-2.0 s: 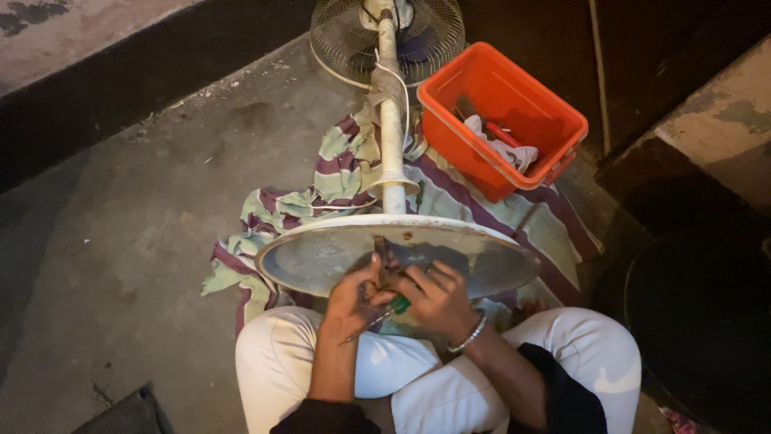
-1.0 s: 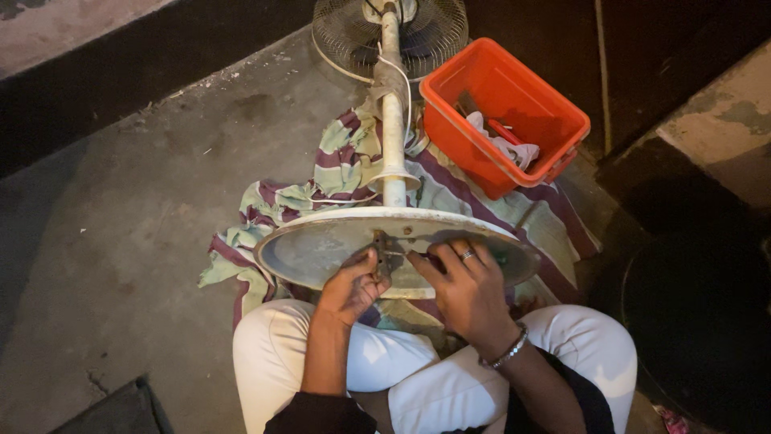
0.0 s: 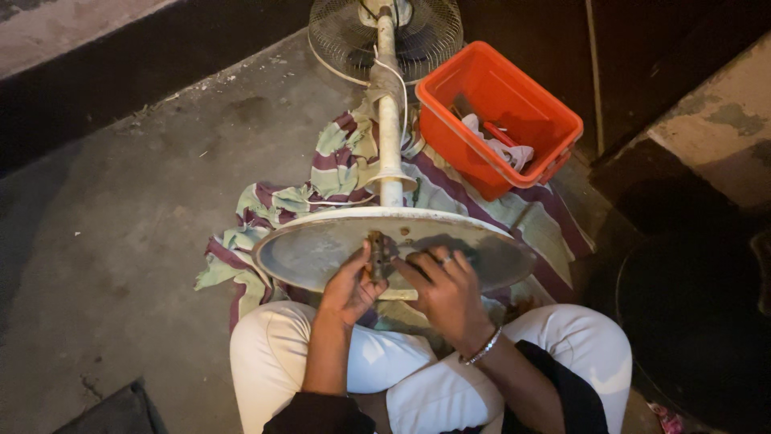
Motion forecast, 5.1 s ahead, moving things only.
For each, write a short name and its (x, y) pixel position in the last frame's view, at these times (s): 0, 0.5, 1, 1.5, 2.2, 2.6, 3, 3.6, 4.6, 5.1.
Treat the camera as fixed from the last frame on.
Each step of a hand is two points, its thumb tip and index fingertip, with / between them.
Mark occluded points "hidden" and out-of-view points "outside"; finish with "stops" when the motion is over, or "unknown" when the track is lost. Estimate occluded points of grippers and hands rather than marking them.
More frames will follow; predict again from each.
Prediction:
green-handled screwdriver: (407, 259) hidden hidden hidden (326, 261) (338, 258) (421, 251) (430, 256) (414, 262) (371, 266)
left hand: (364, 246)/(378, 245) (365, 243)/(376, 239) (368, 244)/(379, 246) (368, 242)/(370, 244) (360, 263)/(345, 278) (371, 263)/(345, 253) (399, 268)/(395, 242) (402, 273)/(400, 255) (401, 266)/(362, 258) (390, 266)/(386, 265)
right hand: (410, 303)/(397, 260) (396, 275)/(393, 261) (363, 284)/(388, 255) (376, 273)/(380, 261) (387, 273)/(384, 261) (387, 273)/(382, 259) (394, 275)/(392, 266) (400, 283)/(410, 277) (415, 295)/(416, 262) (385, 294)/(386, 279)

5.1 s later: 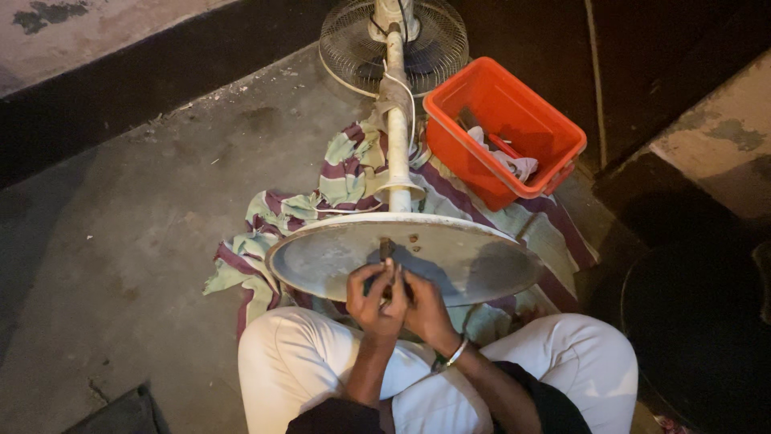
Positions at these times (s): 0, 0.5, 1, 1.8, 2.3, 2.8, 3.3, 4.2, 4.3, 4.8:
green-handled screwdriver: (377, 266) (334, 269) (331, 270) (412, 243) (430, 256) (423, 268) (338, 268) (338, 264) (344, 257) (441, 253)
left hand: (396, 266)/(392, 265) (395, 283)/(402, 275) (387, 277)/(359, 277) (398, 279)/(398, 258) (411, 288)/(412, 265) (396, 279)/(367, 272) (405, 278)/(403, 274) (386, 270)/(355, 276) (391, 273)/(361, 269) (396, 274)/(403, 261)
right hand: (389, 295)/(391, 280) (409, 270)/(404, 263) (402, 272)/(398, 264) (416, 273)/(406, 277) (429, 289)/(433, 280) (414, 269)/(415, 264) (404, 282)/(397, 280) (406, 271)/(401, 262) (406, 270)/(401, 262) (425, 273)/(434, 269)

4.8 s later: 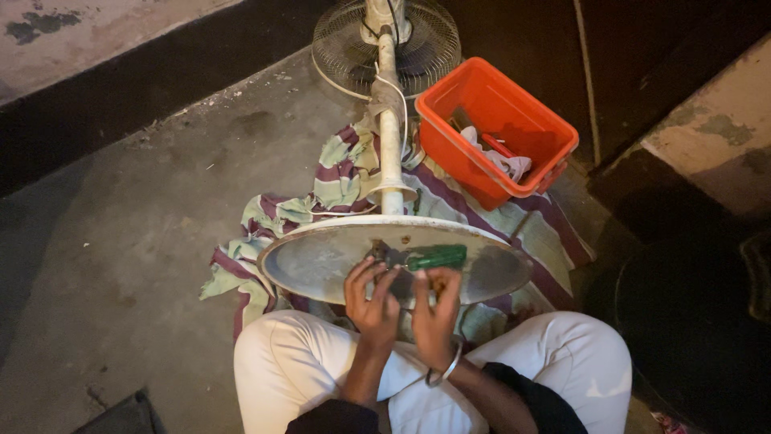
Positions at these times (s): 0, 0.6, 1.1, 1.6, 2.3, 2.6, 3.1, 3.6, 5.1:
green-handled screwdriver: (430, 258) (379, 280) (334, 298) (331, 296) (362, 285) hidden hidden hidden (317, 274)
left hand: (386, 281)/(391, 268) (373, 280)/(369, 270) (365, 283)/(356, 275) (363, 279)/(357, 273) (349, 258)/(363, 262) (369, 257)/(380, 258) (368, 258)/(379, 254) (369, 259)/(382, 252) (372, 281)/(352, 268)
right hand: (415, 278)/(424, 275) (391, 286)/(391, 276) (385, 284)/(384, 268) (387, 286)/(387, 270) (376, 293)/(379, 274) (373, 292)/(376, 273) (369, 296)/(375, 268) (368, 297)/(375, 264) (386, 286)/(388, 273)

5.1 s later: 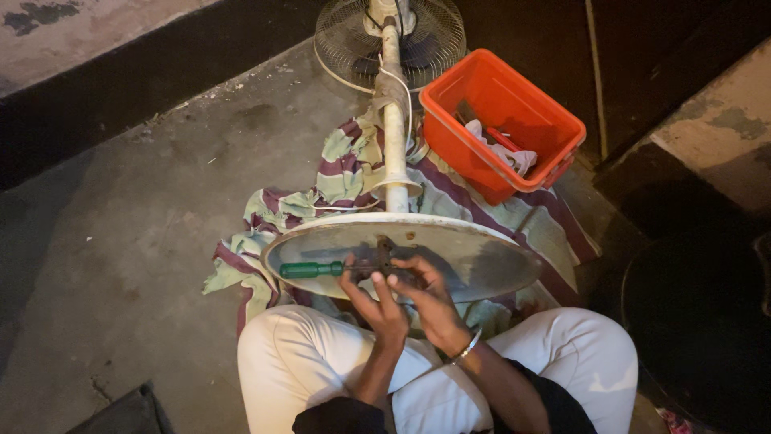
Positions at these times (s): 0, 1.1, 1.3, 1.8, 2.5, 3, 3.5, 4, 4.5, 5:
green-handled screwdriver: (322, 269) (428, 267) (421, 282) hidden hidden hidden hidden hidden hidden hidden
left hand: (378, 276)/(356, 263) (396, 279)/(373, 270) (395, 279)/(375, 268) (390, 280)/(380, 262) (393, 266)/(379, 264) (373, 253)/(377, 257) (375, 250)/(386, 257) (380, 250)/(396, 262) stops
right hand: (391, 281)/(393, 268) (409, 279)/(405, 267) (410, 274)/(409, 265) (409, 270)/(397, 272) (392, 297)/(387, 285) (410, 268)/(404, 260) (416, 262)/(409, 256) stops

